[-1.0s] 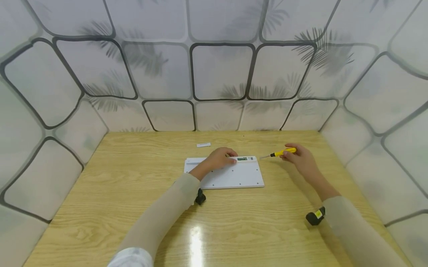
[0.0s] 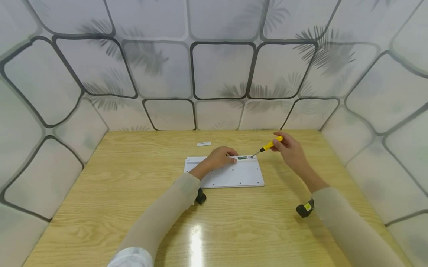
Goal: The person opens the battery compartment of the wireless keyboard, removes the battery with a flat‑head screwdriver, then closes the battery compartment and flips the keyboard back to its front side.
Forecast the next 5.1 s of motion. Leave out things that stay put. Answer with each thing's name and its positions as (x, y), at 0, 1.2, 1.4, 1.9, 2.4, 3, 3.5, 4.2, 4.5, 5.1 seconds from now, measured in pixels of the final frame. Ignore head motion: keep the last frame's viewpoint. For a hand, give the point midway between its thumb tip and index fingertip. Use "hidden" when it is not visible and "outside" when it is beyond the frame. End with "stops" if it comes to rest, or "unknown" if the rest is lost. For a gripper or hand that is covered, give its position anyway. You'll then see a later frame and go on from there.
yellow-handled screwdriver: (267, 147) (254, 147) (253, 146) (252, 146) (261, 146) (265, 150) (267, 154) stops
right hand: (273, 137) (255, 136) (252, 137) (250, 137) (264, 136) (273, 142) (276, 147) stops

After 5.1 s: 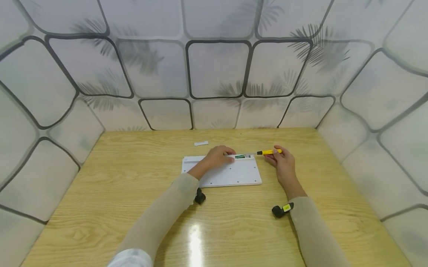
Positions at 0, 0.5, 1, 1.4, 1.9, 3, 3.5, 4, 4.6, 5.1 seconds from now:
yellow-handled screwdriver: (265, 152) (266, 153) (266, 152) (267, 154) (268, 157) (294, 164) (293, 166) stops
right hand: (274, 147) (275, 147) (273, 148) (272, 152) (273, 156) (297, 167) (294, 168) (292, 167) (294, 167) (293, 158)

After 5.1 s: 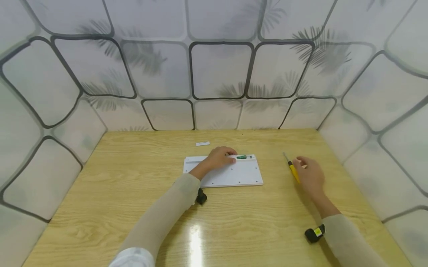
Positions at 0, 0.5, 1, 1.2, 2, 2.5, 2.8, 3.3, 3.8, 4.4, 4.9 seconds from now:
left hand: (237, 157) (236, 157) (237, 157) (237, 157) (239, 154) (247, 155) (248, 156) (246, 153) (242, 151) (233, 153) (233, 154)
right hand: (294, 159) (266, 154) (254, 155) (252, 156) stops

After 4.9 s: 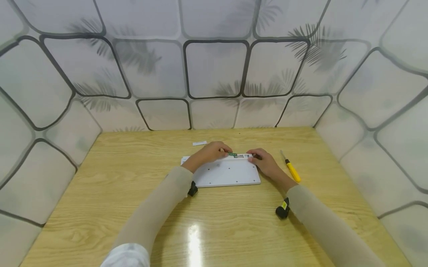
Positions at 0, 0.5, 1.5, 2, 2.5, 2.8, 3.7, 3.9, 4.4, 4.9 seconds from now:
green battery: (232, 154) (226, 148) (202, 148) stops
left hand: (230, 153) (224, 148) (201, 148) (199, 148) (199, 148) (199, 149) (199, 141) stops

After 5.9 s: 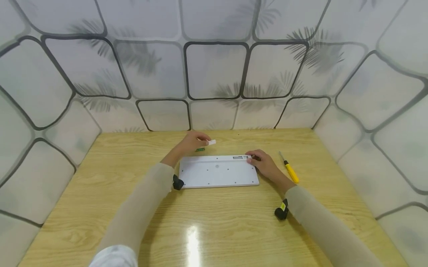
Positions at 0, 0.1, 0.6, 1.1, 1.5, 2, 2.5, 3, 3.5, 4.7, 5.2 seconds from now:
white battery cover: (210, 142) (213, 143) (226, 151) (235, 152) (239, 154) (242, 155) stops
left hand: (210, 141) (212, 142) (224, 149) (233, 151) (237, 152) (240, 153) stops

